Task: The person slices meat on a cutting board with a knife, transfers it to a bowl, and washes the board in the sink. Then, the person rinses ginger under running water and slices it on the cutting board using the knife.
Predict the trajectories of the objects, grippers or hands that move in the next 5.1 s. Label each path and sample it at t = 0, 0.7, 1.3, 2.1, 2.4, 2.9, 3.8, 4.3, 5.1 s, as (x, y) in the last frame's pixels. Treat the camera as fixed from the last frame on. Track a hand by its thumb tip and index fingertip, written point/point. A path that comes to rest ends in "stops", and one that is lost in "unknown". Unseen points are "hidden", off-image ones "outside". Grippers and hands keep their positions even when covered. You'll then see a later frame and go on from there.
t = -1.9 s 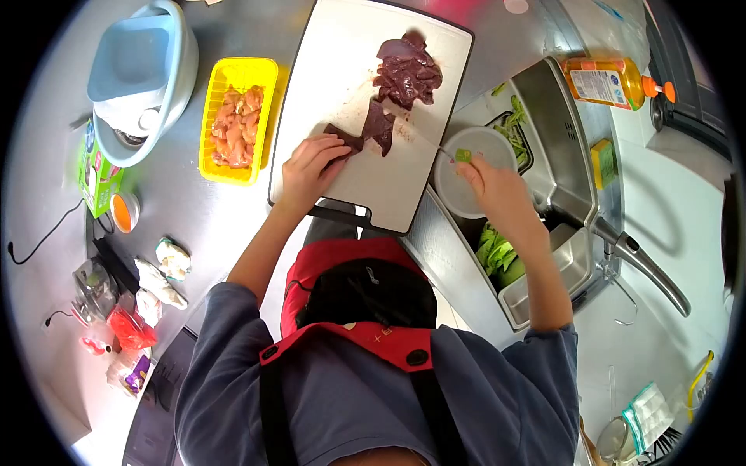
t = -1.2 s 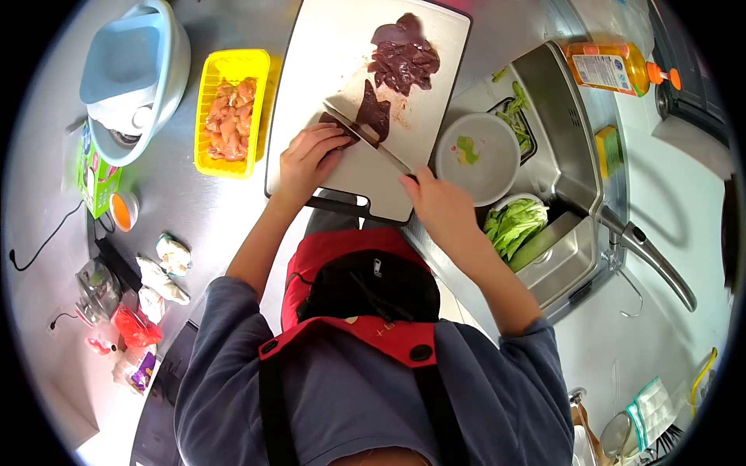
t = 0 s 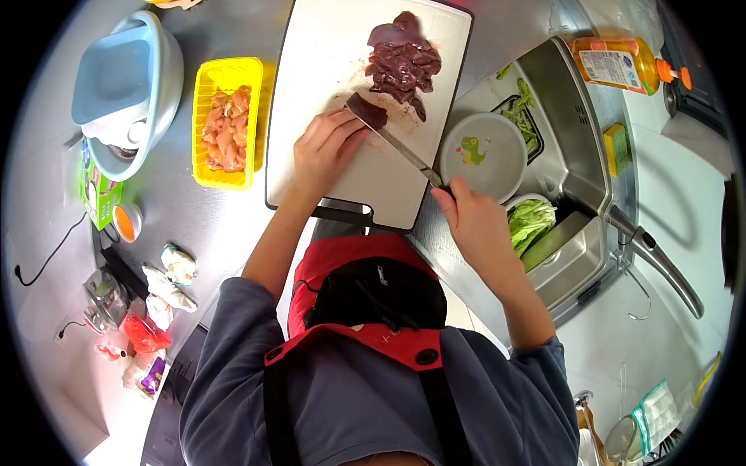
black-handled cleaver: (402, 149) (392, 127) (386, 121) (352, 106) (373, 99) (413, 71) (389, 132) (373, 107) (394, 135)
right hand: (435, 194)/(455, 195) (426, 173)/(450, 172) (430, 165)/(454, 170) (379, 137)/(405, 136) (421, 128)/(438, 134) (470, 95)/(466, 139) (424, 170)/(450, 173) (404, 142)/(420, 147) (435, 173)/(455, 180)

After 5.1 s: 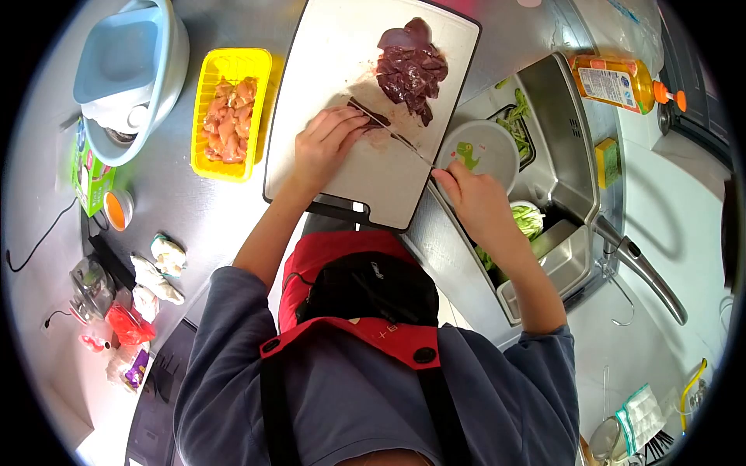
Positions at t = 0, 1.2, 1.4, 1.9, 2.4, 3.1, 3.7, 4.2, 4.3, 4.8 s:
black-handled cleaver: (399, 137) (397, 128) (410, 95) (392, 143) (376, 134) (403, 82) (381, 127) (389, 154) (386, 150) (360, 117)
right hand: (436, 177)/(454, 184) (433, 168)/(446, 175) (446, 141)/(450, 149) (426, 185)/(448, 192) (403, 177)/(429, 180) (445, 114)/(438, 150) (418, 174)/(433, 180) (415, 196)/(436, 201) (414, 196)/(435, 199) (396, 150)/(409, 154)

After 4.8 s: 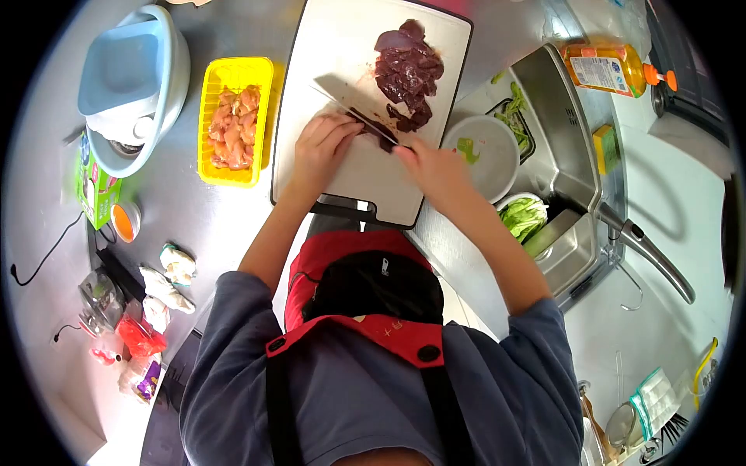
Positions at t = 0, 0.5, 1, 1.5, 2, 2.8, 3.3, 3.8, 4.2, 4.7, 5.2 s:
black-handled cleaver: (362, 118) (383, 113) (391, 91) (376, 142) (360, 132) (372, 130) (365, 143) (398, 121) (384, 136) (417, 117) (456, 124)
smooth chunk of raw liver: (393, 41) (393, 41) (393, 41) (393, 41) (393, 41) (393, 41) (393, 41) (393, 41) (393, 41) (393, 41) (408, 36)
left hand: (352, 134)/(356, 125) (348, 139)/(356, 127) (350, 137)/(357, 128) (350, 136)/(346, 129) (347, 136)/(345, 129) (337, 139)/(333, 131) (344, 136)/(339, 131) (343, 142)/(341, 137) (350, 138)/(350, 131) (352, 125)/(354, 114) (405, 47)/(395, 23)
right hand: (398, 148)/(412, 151) (424, 147)/(437, 156) (422, 122)/(433, 132) (410, 182)/(430, 186) (390, 169)/(409, 170) (411, 171)/(422, 176) (395, 181)/(414, 181) (429, 164)/(433, 167) (421, 176)/(430, 184) (452, 173)/(448, 184) (461, 175)/(448, 190)

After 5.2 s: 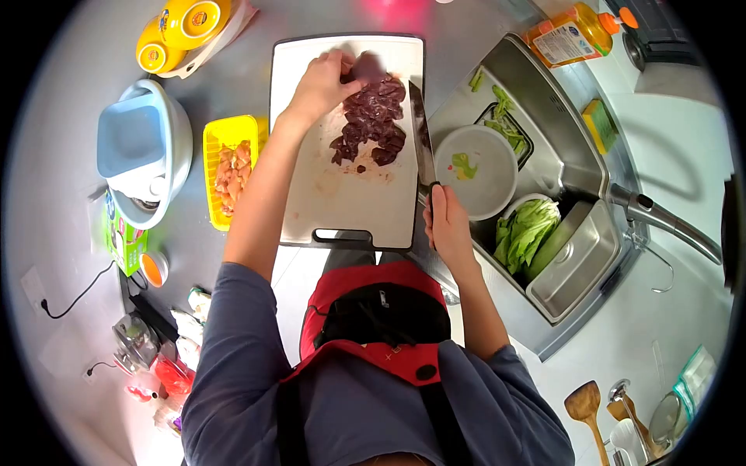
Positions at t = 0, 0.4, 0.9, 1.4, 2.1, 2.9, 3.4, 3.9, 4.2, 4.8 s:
black-handled cleaver: (422, 140) (409, 134) (412, 142) (368, 149) (356, 178) (341, 180) (348, 160) (362, 163) (349, 191) (325, 161)
smooth chunk of raw liver: (365, 68) (367, 68) (315, 88) (298, 148) (331, 162) stops
left hand: (361, 79)/(348, 59) (372, 81)/(358, 76) (312, 100)/(304, 90) (298, 151)/(295, 147) (316, 170)/(310, 160) (326, 171)/(323, 162) (331, 172)/(327, 162) (330, 174)/(324, 165) stops
right hand: (437, 188)/(429, 205) (424, 180)/(415, 199) (429, 194)/(424, 209) (397, 191)/(403, 203) (384, 222)/(393, 222) (351, 234)/(371, 234) (374, 200)/(388, 203) (379, 198)/(393, 201) (368, 234)/(385, 236) (336, 202)/(357, 204)

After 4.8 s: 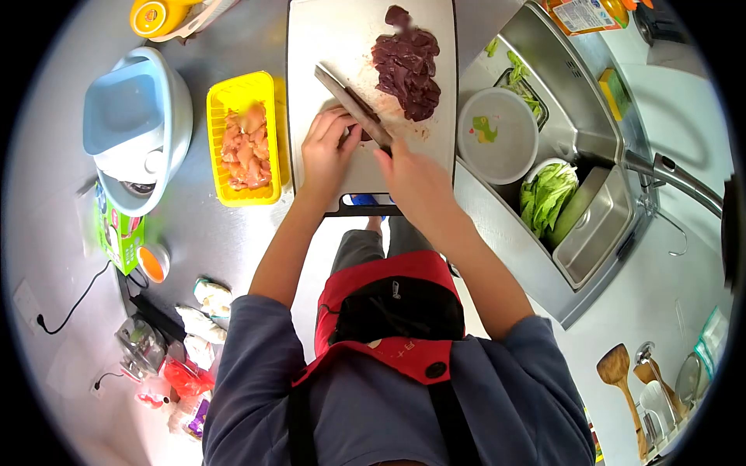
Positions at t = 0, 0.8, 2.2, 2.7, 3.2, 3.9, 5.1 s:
black-handled cleaver: (359, 113) (397, 99) (381, 137) (367, 112) (411, 95) (359, 61) (375, 130)
right hand: (374, 158)/(397, 160) (434, 127)/(443, 156) (404, 180)/(424, 187) (399, 154)/(416, 162) (447, 130)/(447, 159) (383, 87)/(392, 99) (408, 167)/(423, 173)

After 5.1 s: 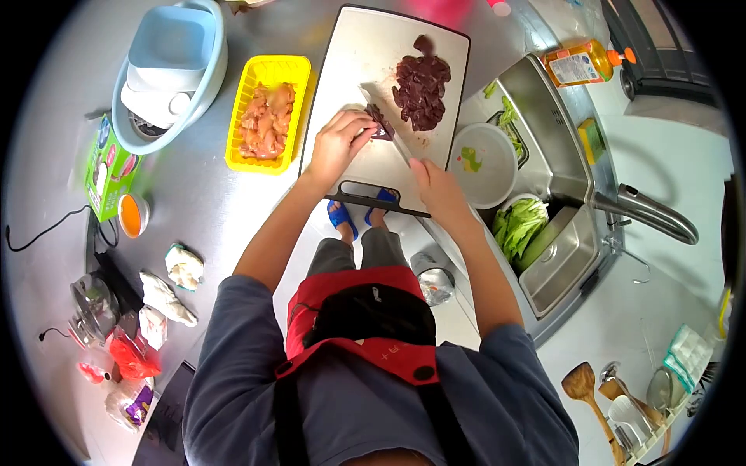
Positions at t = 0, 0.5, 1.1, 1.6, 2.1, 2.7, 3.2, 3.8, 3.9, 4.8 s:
black-handled cleaver: (389, 127) (428, 114) (398, 124) (373, 116) (416, 114) (385, 102) (383, 136) (402, 125) (417, 112) (357, 102)
right hand: (412, 161)/(420, 173) (453, 140)/(450, 167) (424, 157)/(428, 179) (395, 157)/(408, 168) (442, 145)/(440, 173) (400, 123)/(406, 147) (411, 166)/(419, 182) (428, 150)/(429, 178) (440, 145)/(437, 172) (386, 140)/(394, 153)

